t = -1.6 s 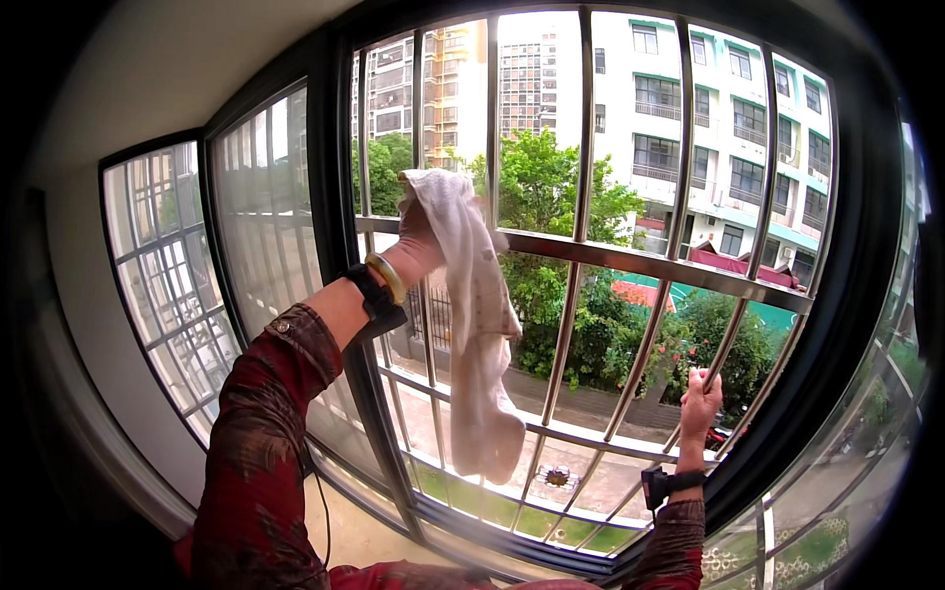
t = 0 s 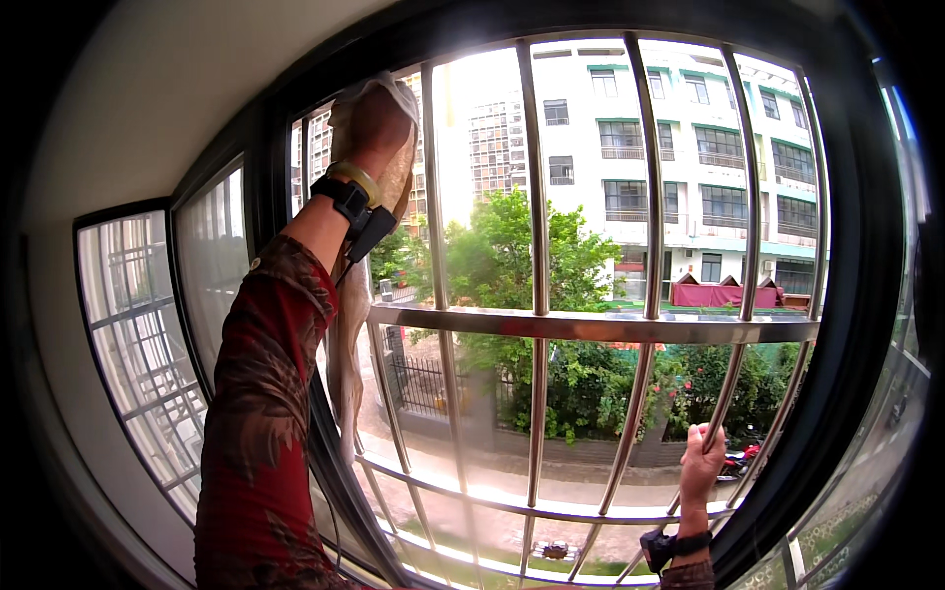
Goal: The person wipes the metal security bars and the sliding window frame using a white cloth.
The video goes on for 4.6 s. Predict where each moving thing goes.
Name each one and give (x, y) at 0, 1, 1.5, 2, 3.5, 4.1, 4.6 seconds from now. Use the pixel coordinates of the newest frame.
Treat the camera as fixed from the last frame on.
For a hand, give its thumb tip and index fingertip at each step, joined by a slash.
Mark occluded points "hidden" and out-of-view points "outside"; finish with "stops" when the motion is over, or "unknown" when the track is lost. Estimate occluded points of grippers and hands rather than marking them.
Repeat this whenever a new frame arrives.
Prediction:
white cleaning cloth: (354, 265) (512, 297) (560, 273) (622, 246) (524, 254) (565, 231) (740, 293)
left hand: (407, 96)/(400, 94) (546, 56)/(551, 43) (670, 107)/(683, 95) (689, 82)/(683, 78) (558, 83)/(563, 76) (640, 116)/(671, 83) (779, 109)/(786, 105)
right hand: (697, 428)/(698, 435) (688, 429)/(690, 436) (688, 428)/(689, 434) (687, 430)/(689, 435) (691, 431)/(695, 440) (691, 427)/(693, 435) (680, 438)/(679, 423)

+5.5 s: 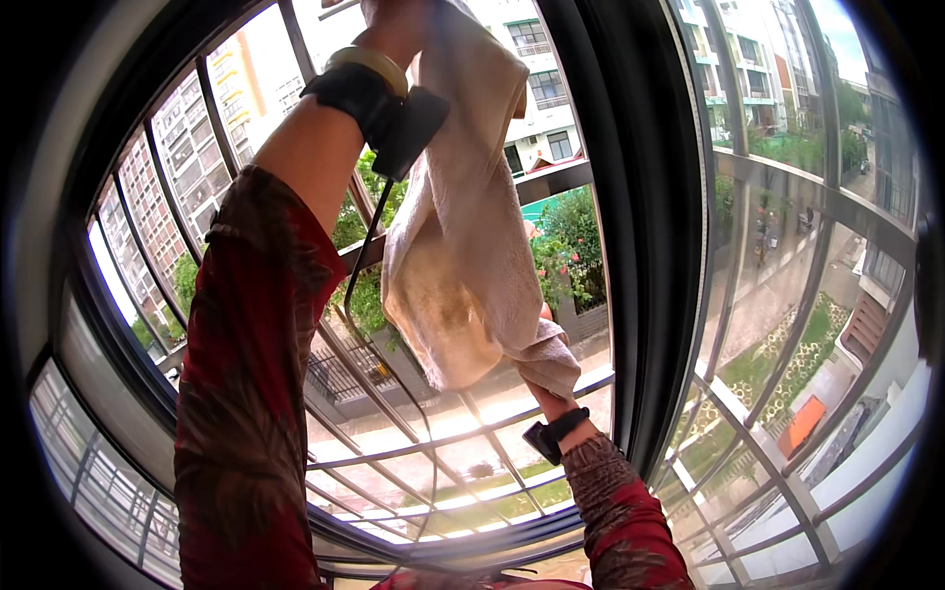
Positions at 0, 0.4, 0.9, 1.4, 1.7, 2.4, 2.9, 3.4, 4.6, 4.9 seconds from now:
white cleaning cloth: (470, 214) (493, 260) (498, 291) (554, 267) (554, 278) (478, 316) (477, 295) (382, 354) (301, 369) (298, 362)
left hand: (428, 1)/outside (453, 80)/(449, 77) (493, 221)/(489, 199) (567, 179)/(570, 157) (585, 188)/(576, 182) (457, 240)/(452, 214) (470, 209)/(464, 202) (344, 285)/(337, 262) (263, 314)/(262, 301) (304, 336)/(287, 307)
right hand: (529, 323)/(527, 327) (520, 330)/(531, 321) (530, 328)/(529, 313) (529, 333)/(528, 323) (538, 340)/(538, 334) (526, 328)/(529, 329) (531, 322)/(534, 313) (527, 310)/(538, 318) (547, 304)/(558, 306) (561, 302)/(567, 307)

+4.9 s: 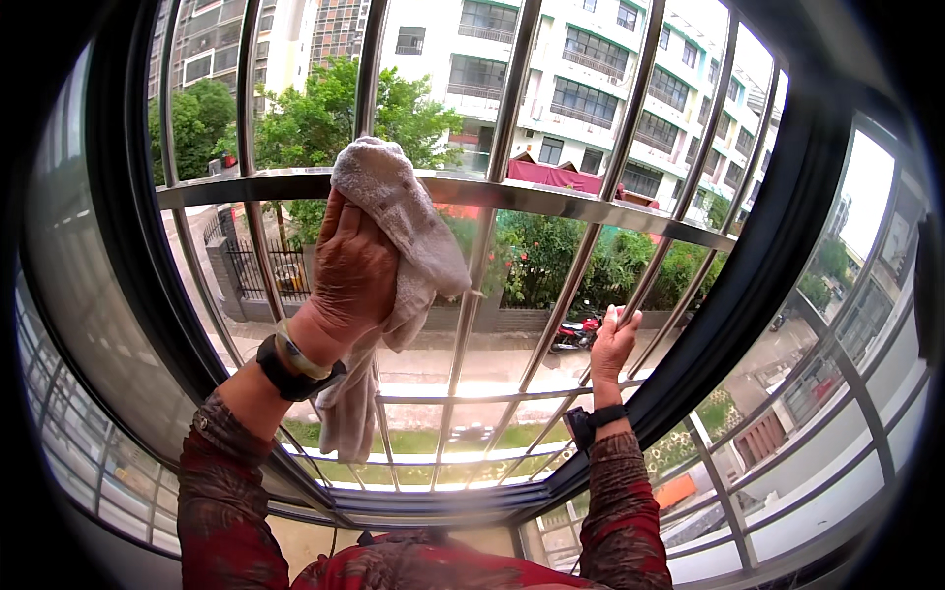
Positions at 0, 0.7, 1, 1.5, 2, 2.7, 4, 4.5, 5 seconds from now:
white cleaning cloth: (391, 273) (524, 293) (358, 277) (345, 276) (321, 312) (369, 294) (275, 283) (286, 255) (283, 259)
left hand: (415, 245)/(410, 201) (551, 248)/(556, 204) (375, 198)/(354, 158) (351, 180)/(333, 170) (300, 269)/(291, 249) (373, 262)/(362, 229) (240, 174)/(242, 167) (288, 112)/(279, 97) (256, 78)/(249, 69)

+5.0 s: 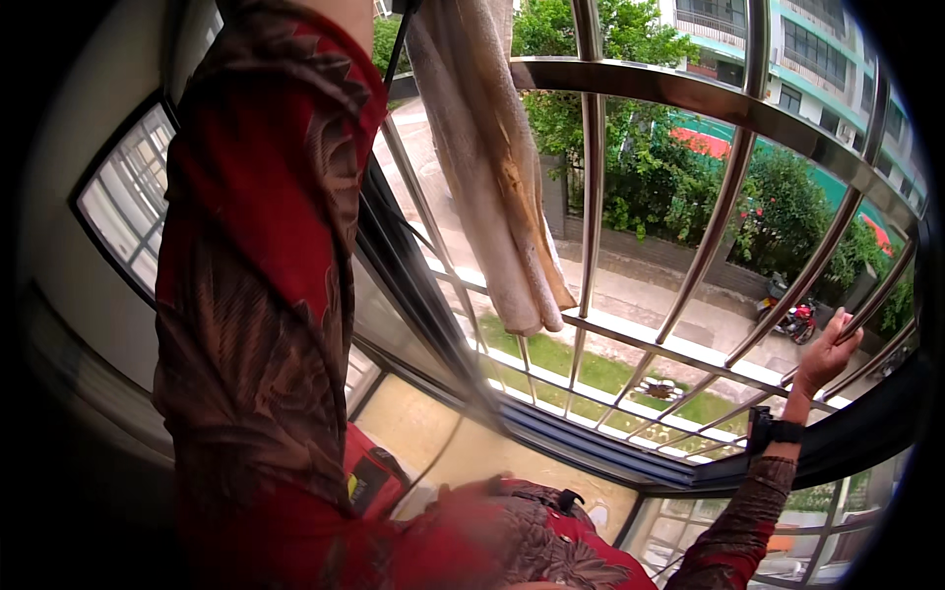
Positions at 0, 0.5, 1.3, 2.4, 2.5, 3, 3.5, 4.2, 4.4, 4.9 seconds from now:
white cleaning cloth: (484, 162) (467, 175) (490, 253) (486, 337) (487, 346) (502, 368) (530, 367) (560, 366) (557, 371) (620, 384)
left hand: outside (444, 32)/(422, 24) (484, 202)/(480, 183) (497, 317)/(511, 299) (494, 317)/(496, 297) (449, 345)/(495, 336) (536, 346)/(555, 331) (576, 322)/(574, 304) (557, 355)/(574, 332) (628, 339)/(628, 329)
right hand: (838, 311)/(836, 314) (826, 301)/(827, 304) (839, 303)/(839, 308) (842, 296)/(844, 304) (838, 301)/(849, 297) (531, 437)/(536, 408) (544, 437)/(553, 406) (580, 460)/(586, 434) (591, 471)/(594, 447) (611, 468)/(618, 444)

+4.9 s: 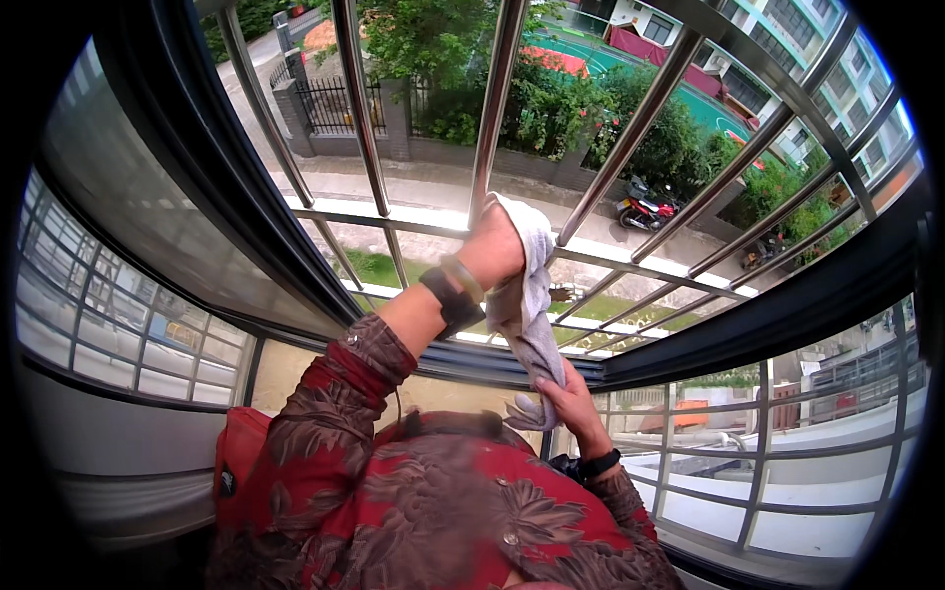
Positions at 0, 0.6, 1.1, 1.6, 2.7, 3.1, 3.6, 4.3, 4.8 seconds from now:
white cleaning cloth: (527, 295) (521, 322) (581, 318) (555, 319) (628, 332) (582, 359) (578, 351) (610, 434) (706, 353)
left hand: (530, 249)/(527, 238) (539, 322)/(546, 300) (603, 278)/(601, 264) (582, 311)/(587, 292) (658, 292)/(654, 283) (586, 345)/(599, 321) (588, 399)/(617, 366) (572, 238)/(575, 167) (619, 135)/(615, 139)
right hand: (538, 381)/(537, 356) (561, 405)/(563, 384) (565, 386)/(570, 363) (573, 417)/(579, 396) (602, 393)/(609, 376) (579, 420)/(589, 402) (564, 421)/(580, 396) (605, 416)/(627, 389) (724, 317)/(742, 295)

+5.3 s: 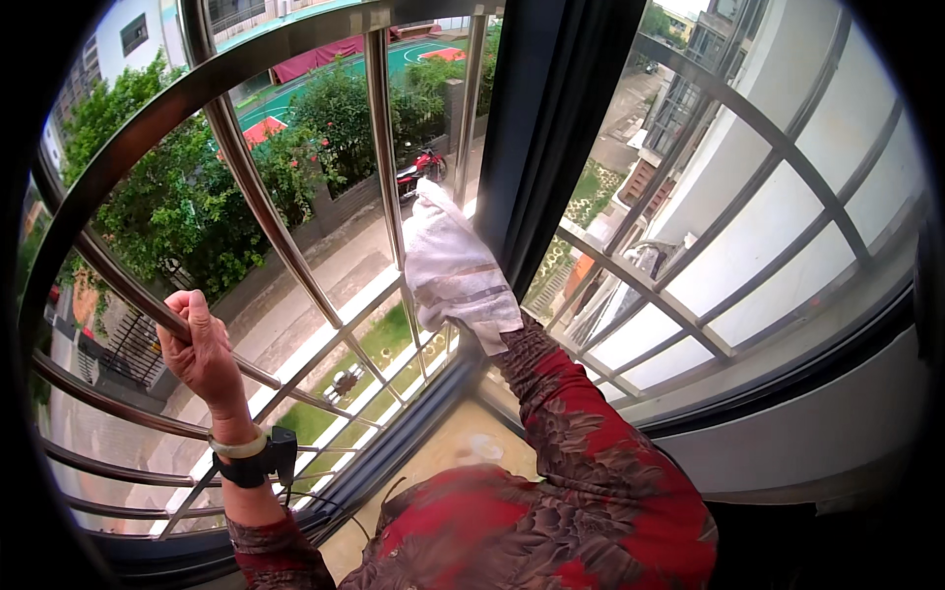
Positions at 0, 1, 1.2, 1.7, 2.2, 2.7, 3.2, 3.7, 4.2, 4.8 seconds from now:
white cleaning cloth: (455, 268) (501, 422) (541, 454) (606, 519) (709, 480) (906, 272) (840, 100) (784, 43) (878, 221) (636, 83)
left hand: (193, 298)/(195, 300) (203, 282)/(207, 287) (188, 281)/(197, 278) (200, 276)/(210, 280) (223, 273)/(226, 267) (230, 276)/(219, 255) (235, 275)/(237, 280) (223, 287)/(226, 290) stops
right hand: (444, 247)/(441, 211) (475, 393)/(462, 370) (508, 436)/(494, 418) (623, 476)/(620, 456) (793, 431)/(798, 402) unknown

